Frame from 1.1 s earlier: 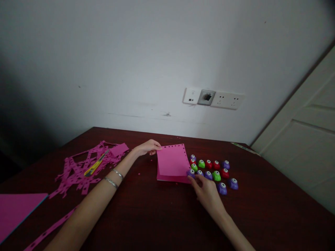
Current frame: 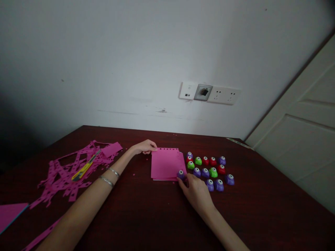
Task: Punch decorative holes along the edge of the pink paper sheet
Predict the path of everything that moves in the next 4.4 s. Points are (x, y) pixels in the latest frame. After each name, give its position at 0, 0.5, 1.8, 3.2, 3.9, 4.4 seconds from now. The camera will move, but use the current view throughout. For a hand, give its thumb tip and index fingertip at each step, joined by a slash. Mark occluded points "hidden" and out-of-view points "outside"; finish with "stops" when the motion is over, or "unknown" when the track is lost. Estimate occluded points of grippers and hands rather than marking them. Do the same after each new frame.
left hand: (159, 150)/(156, 152) (168, 160)/(167, 150) (183, 163)/(176, 172) (187, 175)/(176, 178) (170, 167)/(168, 161) (169, 168)/(166, 161)
right hand: (181, 178)/(184, 182) (183, 181)/(187, 184) (180, 170)/(193, 179) (188, 176)/(189, 180) (181, 177)/(188, 178) (180, 181)/(186, 181)

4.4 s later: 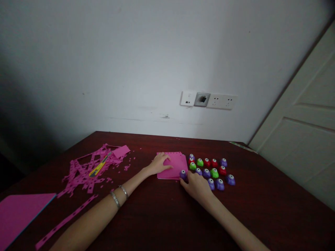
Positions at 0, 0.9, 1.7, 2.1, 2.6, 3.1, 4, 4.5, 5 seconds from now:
pink paper sheet with punched edges: (171, 166) (171, 166) (171, 166) (171, 166) (171, 165) (175, 153) (172, 164) (177, 169) (178, 171)
purple craft punch: (183, 175) hidden (232, 191) stops
left hand: (173, 168)/(170, 161) (173, 167)/(170, 162) (173, 167)/(170, 162) (168, 159)/(164, 156) (162, 159)/(159, 153) (161, 143)/(160, 142) (163, 148)/(161, 147) (169, 142)/(169, 144) (184, 150)/(183, 156)

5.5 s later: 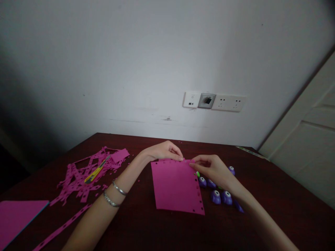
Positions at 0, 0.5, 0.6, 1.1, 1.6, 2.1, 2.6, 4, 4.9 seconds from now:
pink paper sheet with punched edges: (176, 185) (176, 173) (175, 171) (179, 160) (183, 153) (181, 154) (182, 155) (175, 157) (177, 162)
left hand: (183, 161)/(184, 162) (179, 154)/(180, 155) (178, 153)/(180, 154) (169, 136)/(170, 132) (174, 150)/(176, 149) (172, 150)/(175, 149) (173, 152)/(176, 149) (168, 154)/(170, 152) (163, 152)/(161, 155)
right hand: (190, 164)/(188, 166) (195, 181)/(184, 172) (193, 181)/(184, 173) (194, 167)/(194, 166) (198, 162)/(192, 155) (198, 163)/(199, 161) (198, 161)/(200, 161) (196, 154)/(194, 154) (196, 157)/(194, 158)

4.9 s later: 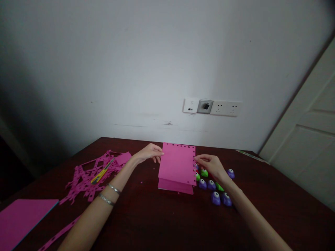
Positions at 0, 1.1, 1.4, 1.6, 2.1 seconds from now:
pink paper sheet with punched edges: (178, 163) (176, 164) (177, 167) (177, 169) (178, 180)
left hand: (164, 154)/(163, 157) (165, 156)/(163, 159) (165, 158)/(163, 161) (165, 160)/(162, 163) (160, 164)/(158, 168)
right hand: (195, 159)/(194, 160) (194, 160)/(193, 162) (194, 160)/(193, 162) (193, 161)/(192, 163) (195, 171)/(194, 173)

